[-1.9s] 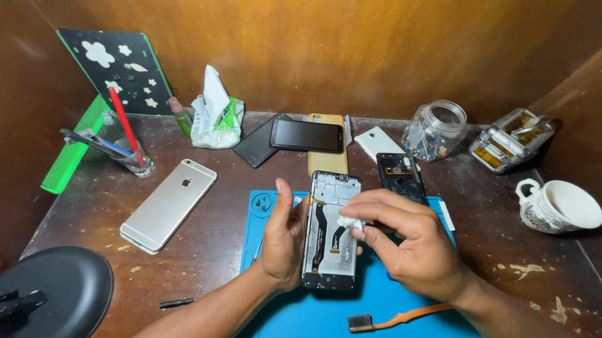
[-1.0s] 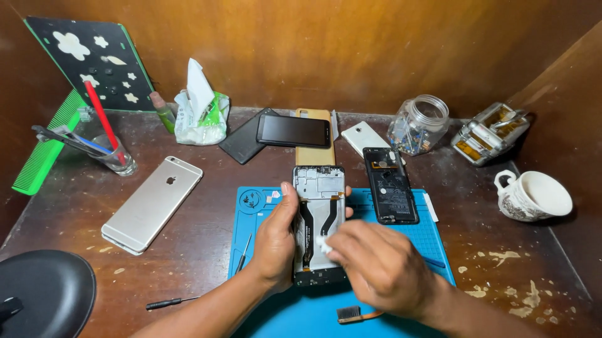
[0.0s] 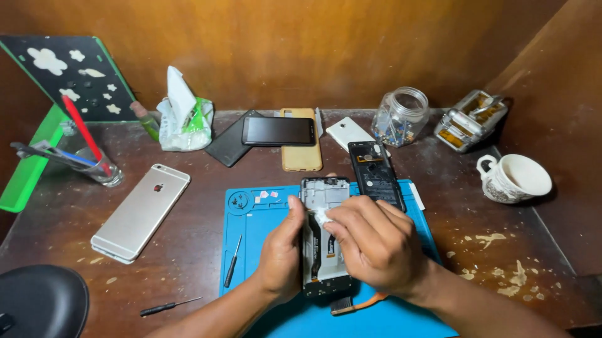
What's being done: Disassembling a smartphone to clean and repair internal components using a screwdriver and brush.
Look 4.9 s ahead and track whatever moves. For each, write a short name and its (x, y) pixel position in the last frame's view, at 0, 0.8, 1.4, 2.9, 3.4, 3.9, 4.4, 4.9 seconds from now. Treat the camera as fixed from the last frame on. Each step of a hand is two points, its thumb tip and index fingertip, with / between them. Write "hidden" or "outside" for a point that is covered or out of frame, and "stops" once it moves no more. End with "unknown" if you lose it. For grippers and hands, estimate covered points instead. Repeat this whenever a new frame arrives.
opened phone screen frame with flex cables: (325, 239) (311, 242) (312, 225) (299, 235) (299, 233) (312, 250) (290, 240) (290, 266)
crumpled white tissue wad: (323, 217) (319, 239) (336, 226) (313, 222) (297, 241) (320, 198) (386, 165) (394, 221)
left hand: (292, 197)/(340, 206) (267, 192)/(339, 197) (255, 180)/(330, 190) (255, 186)/(326, 192) (247, 183)/(330, 189) (269, 192)/(343, 210) (304, 211)/(305, 186) (299, 239)/(291, 201)
right hand: (329, 219)/(330, 215) (322, 246)/(323, 242) (338, 233)/(344, 227) (318, 223)/(314, 218) (304, 248)/(300, 237) (319, 190)/(317, 189) (394, 163)/(384, 157) (404, 222)/(387, 217)

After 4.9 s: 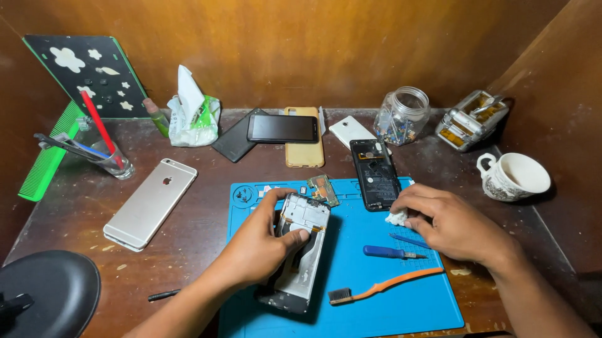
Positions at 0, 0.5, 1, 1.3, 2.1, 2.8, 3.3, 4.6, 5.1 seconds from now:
opened phone screen frame with flex cables: (295, 253) (293, 258) (290, 271) (295, 266) (289, 264) stops
crumpled white tissue wad: (398, 219) (418, 219) (418, 220) hidden hidden hidden hidden hidden hidden
orange toothbrush: (386, 284) (386, 284) (372, 284) (387, 215) (377, 157) (358, 159) (361, 165) (365, 162) (370, 156)
small green circuit board: (323, 190) (323, 190) (323, 190) (323, 190) (326, 187) (317, 163) (319, 161) (328, 167) (332, 169)
left hand: (304, 232)/(298, 195) (297, 248)/(283, 200) (307, 256)/(289, 208) (312, 256)/(291, 214) (323, 205)/(316, 177) (330, 179)/(321, 160) (330, 178)/(323, 161) (337, 186)/(334, 163) (337, 187)/(336, 166)
right hand: (407, 220)/(391, 215) (429, 220)/(417, 214) (379, 290)/(388, 290) (399, 229)/(393, 228) (388, 173)/(377, 170) (374, 175)/(365, 183) (365, 175)/(360, 186) (367, 173)/(365, 185) (371, 173)/(365, 183)

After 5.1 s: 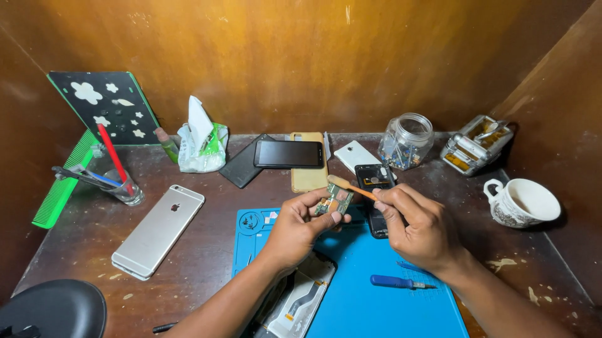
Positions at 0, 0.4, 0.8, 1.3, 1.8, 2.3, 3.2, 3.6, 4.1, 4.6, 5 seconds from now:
small green circuit board: (337, 199) (331, 197) (328, 194) (324, 191) (322, 189) (320, 187) (324, 189) (326, 193) (331, 198) stops
left hand: (342, 213)/(341, 191) (340, 211)/(340, 188) (338, 210)/(338, 186) (332, 205)/(330, 185) (330, 204)/(326, 184) (327, 201)/(322, 181) (330, 203)/(328, 181) (333, 206)/(330, 186) (339, 212)/(339, 187) (338, 214)/(345, 196) (339, 215)/(344, 191)
right hand: (376, 200)/(370, 210) (372, 205)/(367, 218) (374, 201)/(370, 214) (375, 204)/(370, 216) (373, 205)/(370, 216) (380, 200)/(374, 211) (381, 203)/(375, 213) (388, 193)/(384, 202) (374, 205)/(368, 214) (377, 211)/(374, 211) (383, 204)/(381, 203)

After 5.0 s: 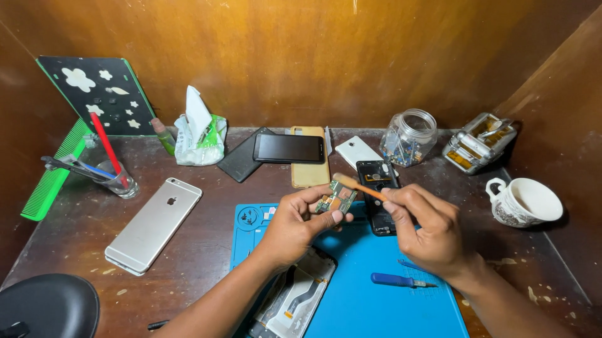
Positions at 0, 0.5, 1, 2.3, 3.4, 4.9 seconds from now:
orange toothbrush: (380, 195) (382, 195) (384, 198) (370, 214) (377, 204) (377, 206)
small green circuit board: (337, 199) (336, 198) (330, 193) (325, 188) (329, 191) (332, 197)
left hand: (342, 214)/(347, 189) (341, 214)/(348, 190) (317, 195)/(341, 184) (322, 191)/(327, 186) (288, 172)/(330, 187) (335, 203)/(347, 190)
right hand: (388, 203)/(386, 202) (391, 203)/(387, 201) (392, 206)/(388, 202) (384, 217)/(378, 224) (385, 212)/(383, 209) (384, 212)/(379, 208)

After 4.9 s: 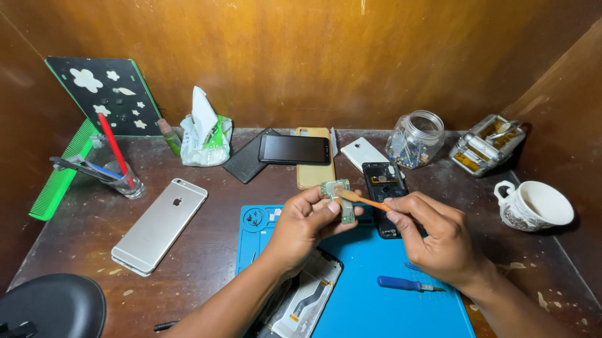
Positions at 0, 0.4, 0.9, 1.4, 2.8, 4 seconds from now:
orange toothbrush: (384, 207) (385, 205) (374, 216) (383, 215) (376, 216) (384, 208)
left hand: (341, 204)/(354, 191) (342, 205)/(347, 189) (343, 207)/(341, 192) (345, 214)/(348, 195) (355, 220)/(353, 196) (346, 212)/(344, 189)
right hand: (391, 213)/(386, 209) (393, 212)/(389, 208) (385, 221)/(378, 221) (396, 219)/(387, 218) (389, 221)/(385, 222) (396, 214)/(389, 211)

